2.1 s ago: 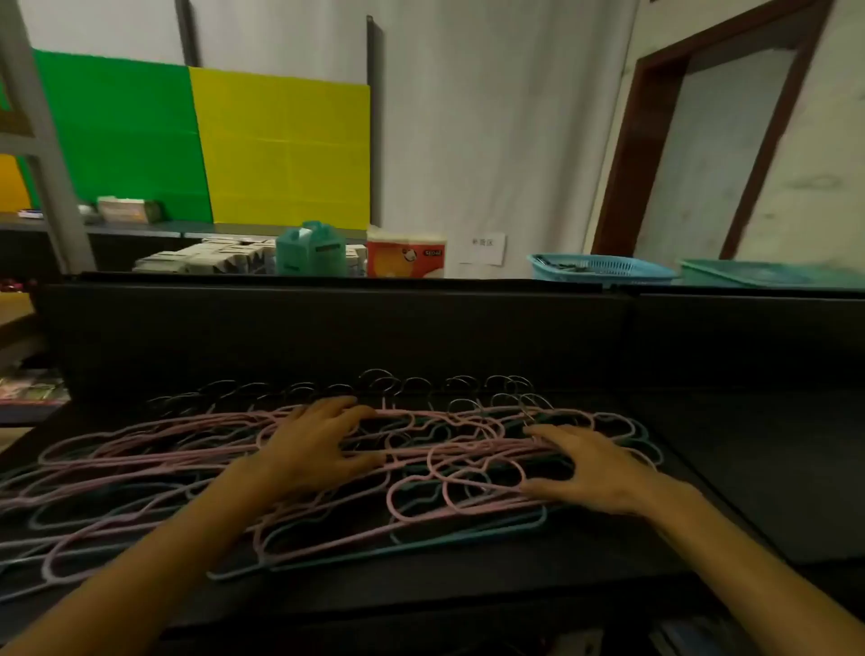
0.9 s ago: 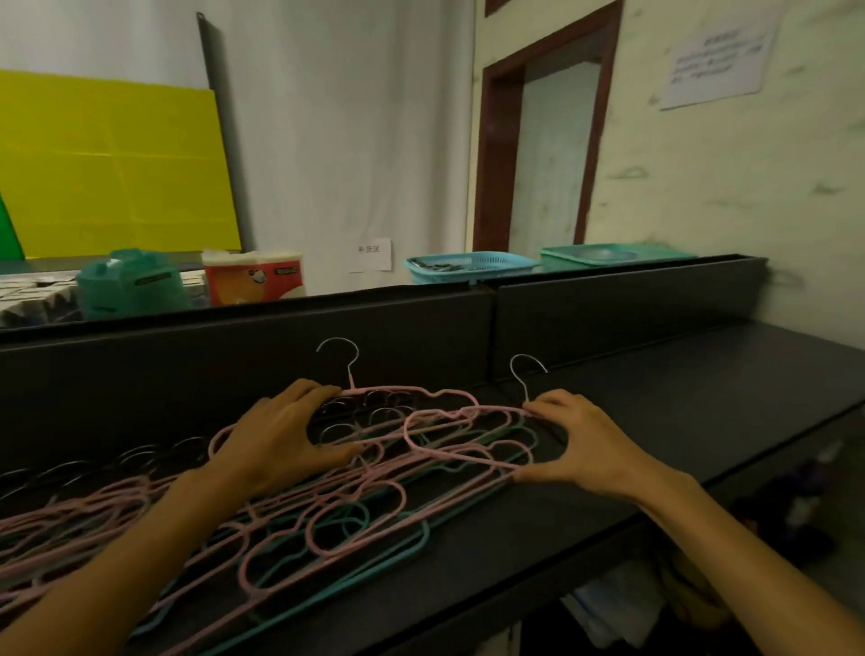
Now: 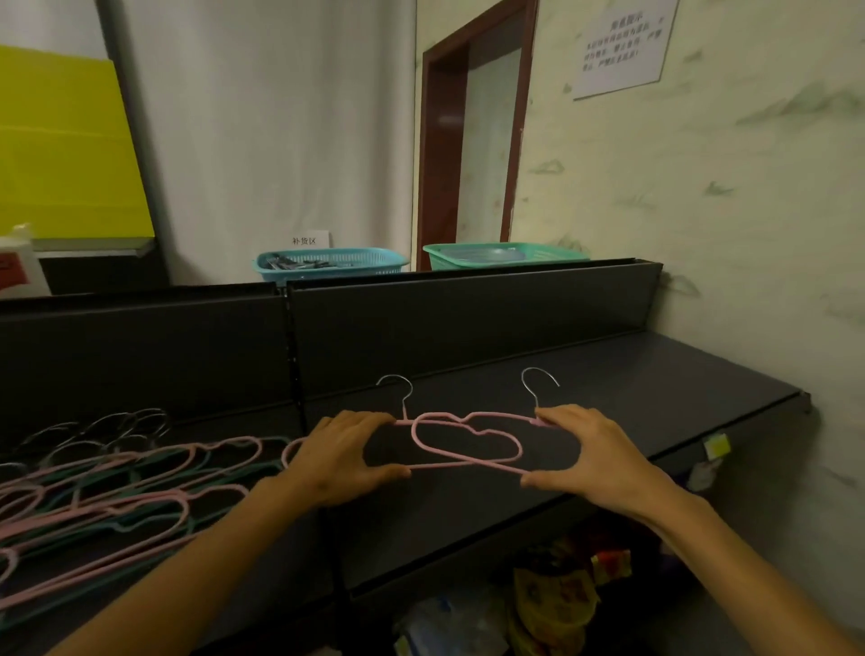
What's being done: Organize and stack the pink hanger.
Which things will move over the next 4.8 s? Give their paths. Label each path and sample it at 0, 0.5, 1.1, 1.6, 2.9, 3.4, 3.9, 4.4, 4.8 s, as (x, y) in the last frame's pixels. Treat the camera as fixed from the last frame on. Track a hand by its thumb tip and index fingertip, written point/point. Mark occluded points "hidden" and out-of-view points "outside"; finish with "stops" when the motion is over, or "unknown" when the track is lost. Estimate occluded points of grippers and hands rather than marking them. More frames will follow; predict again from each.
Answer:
pink hanger: (406, 444) (475, 400) (481, 399) (484, 399) (497, 399) (476, 411) (471, 420) (468, 426) (459, 405)
pink hanger: (534, 446) (543, 397) (490, 406) (489, 342) (470, 397) (466, 417) (466, 426) (466, 427) (458, 402)
left hand: (413, 474)/(398, 415) (479, 413)/(467, 379) (427, 417)/(411, 366) (426, 401)/(413, 361) (470, 421)/(458, 369) (459, 418)/(450, 370) (461, 412)/(455, 373) (461, 412)/(452, 375) (433, 407)/(415, 364)
right hand: (521, 481)/(527, 404) (532, 406)/(536, 355) (487, 404)/(481, 360) (487, 345)/(490, 296) (554, 403)/(545, 339) (507, 410)/(502, 371) (510, 416)/(502, 381) (507, 413)/(504, 376) (471, 388)/(460, 341)

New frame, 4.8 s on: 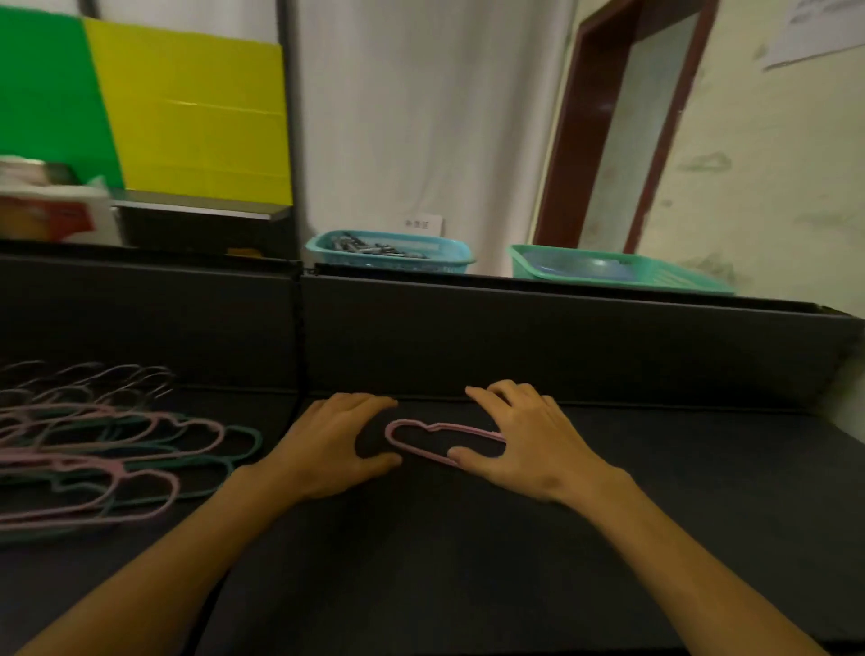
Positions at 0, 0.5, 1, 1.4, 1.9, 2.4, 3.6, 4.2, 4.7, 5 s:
pink hanger: hidden hidden hidden hidden outside outside outside outside (38, 424) (248, 412)
pink hanger: hidden hidden hidden hidden outside outside outside outside (25, 614) (249, 587)
left hand: (398, 456)/(398, 392) outside/(4, 459) outside outside outside outside outside outside outside (168, 459)/(197, 366)
right hand: (445, 448)/(460, 376) (125, 509)/(167, 402) outside outside outside outside outside outside outside/(174, 556) outside/(360, 543)

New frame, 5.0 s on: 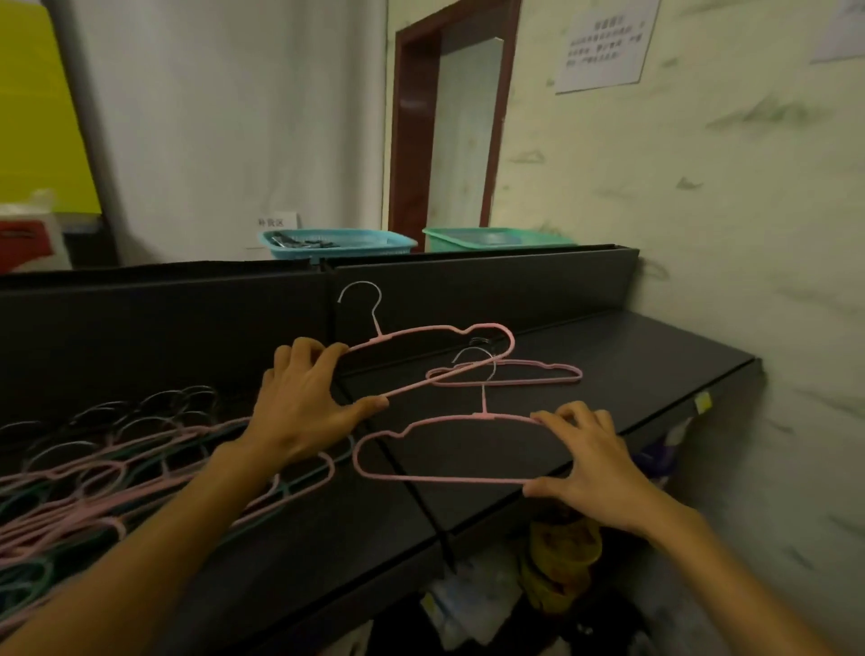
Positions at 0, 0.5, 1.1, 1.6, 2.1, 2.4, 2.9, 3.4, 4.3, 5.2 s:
pink hanger: (504, 375) (504, 375) (504, 375) (504, 375) (504, 375) (504, 375) (504, 375) (504, 375) (490, 384) (487, 377)
pink hanger: (504, 372) (504, 372) (504, 372) (504, 372) (504, 372) (504, 372) (504, 372) (504, 372) (490, 382) (486, 376)
pink hanger: (392, 365) (473, 337) (483, 365) (491, 376) (500, 374) (500, 375) (494, 377) (494, 377) (487, 383) (486, 375)
pink hanger: (480, 449) (575, 383) (587, 335) (570, 327) (562, 331) (556, 334) (497, 366) (482, 383) (483, 385) (485, 373)
left hand: (386, 398)/(350, 339) (477, 354)/(444, 310) (495, 375)/(464, 338) (501, 380)/(473, 349) (527, 366)/(480, 350) (526, 367)/(480, 350) (486, 374)/(433, 337) (454, 379)/(436, 343) (455, 380)/(444, 344) (467, 356)/(441, 314)
right hand: (516, 483)/(525, 404) (599, 403)/(613, 354) (615, 349)/(630, 316) (598, 340)/(612, 307) (593, 341)/(607, 307) (589, 341)/(599, 307) (553, 362)/(541, 327) (528, 376)/(517, 342) (546, 365)/(522, 347) (508, 336)/(491, 297)

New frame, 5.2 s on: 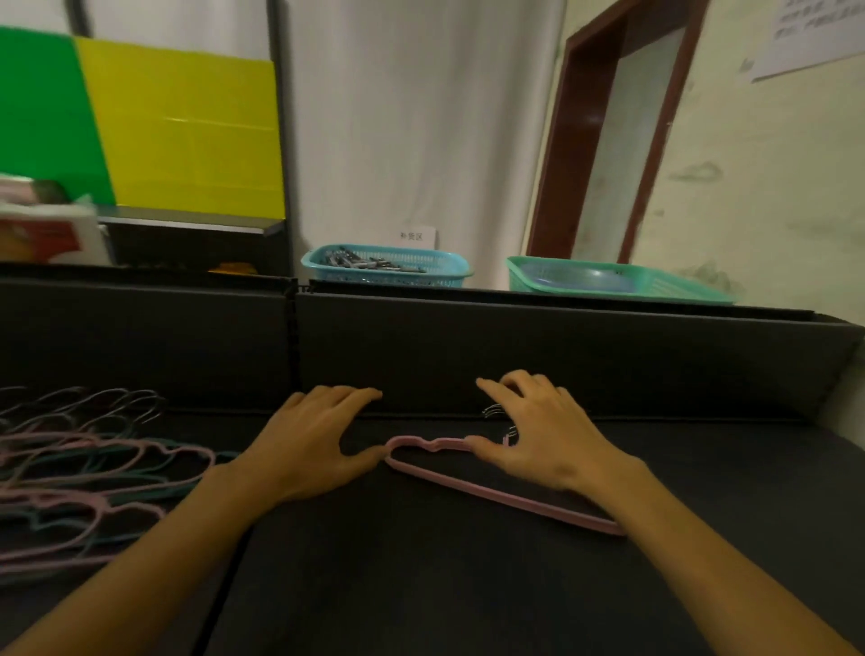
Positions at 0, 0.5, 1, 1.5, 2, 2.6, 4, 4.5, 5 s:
left hand: (391, 447)/(386, 377) (27, 588)/(55, 476) outside outside outside outside outside outside outside
right hand: (461, 435)/(472, 367) (163, 529)/(186, 420) outside outside outside outside outside outside outside

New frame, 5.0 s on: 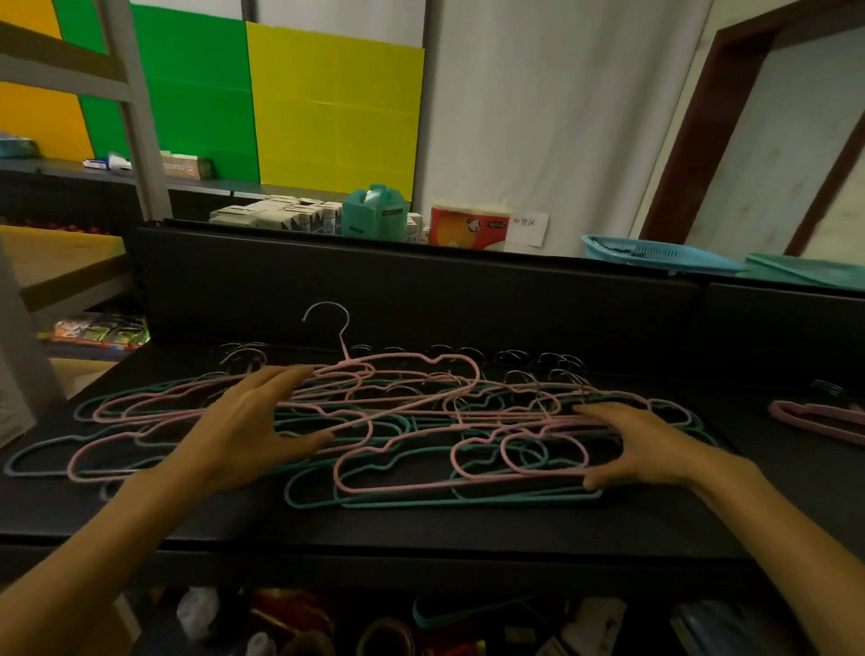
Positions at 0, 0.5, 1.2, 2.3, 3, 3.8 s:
pink hanger: (351, 395) (399, 399) (422, 393) (665, 349) outside outside
pink hanger: (557, 453) (560, 455) (560, 455) (858, 507) outside outside
left hand: (330, 439)/(316, 361) (385, 442)/(366, 366) (408, 433)/(389, 359) (645, 381)/(633, 314) outside/(844, 388) outside/(850, 389)
right hand: (578, 484)/(572, 403) (594, 481)/(582, 405) (587, 474)/(574, 407) (822, 523)/(833, 461) outside outside

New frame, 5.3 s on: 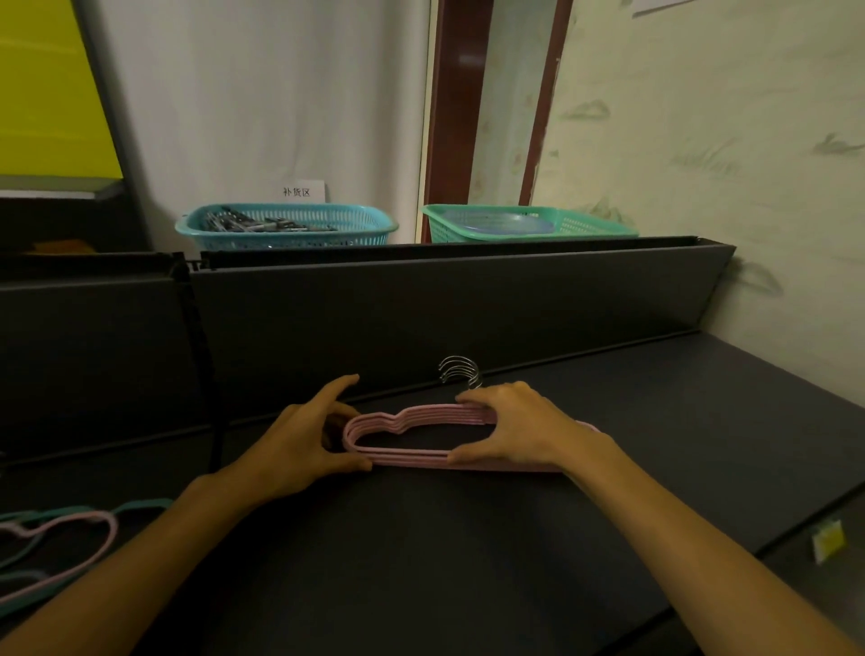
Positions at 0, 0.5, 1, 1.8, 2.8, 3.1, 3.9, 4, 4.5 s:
pink hanger: (469, 444) (468, 442) (470, 443) (469, 443) (465, 442) (426, 423) (426, 423) (426, 423) hidden
pink hanger: (469, 441) (468, 439) (470, 442) (469, 440) (466, 441) (426, 421) (426, 421) (426, 421) hidden
pink hanger: (469, 440) (468, 438) (470, 439) (469, 439) (465, 438) (425, 419) (425, 419) (425, 419) hidden
pink hanger: (469, 437) (468, 435) (470, 438) (469, 436) (465, 437) (425, 417) (425, 417) (425, 417) hidden
pink hanger: (469, 434) (468, 434) (471, 435) (469, 435) (465, 434) (424, 415) (424, 415) (424, 415) hidden
pink hanger: (469, 431) (468, 431) (468, 432) (467, 432) (464, 431) (424, 412) (424, 412) (424, 412) hidden
left hand: (370, 463)/(360, 366) (372, 463)/(386, 385) (368, 464)/(390, 386) (390, 462)/(405, 378) (392, 465)/(417, 383) (379, 468)/(380, 366) unknown
right hand: (446, 456)/(453, 390) (497, 474)/(490, 388) (552, 479)/(540, 395) (556, 476)/(526, 395) (561, 477)/(527, 398) (549, 480)/(518, 382) unknown

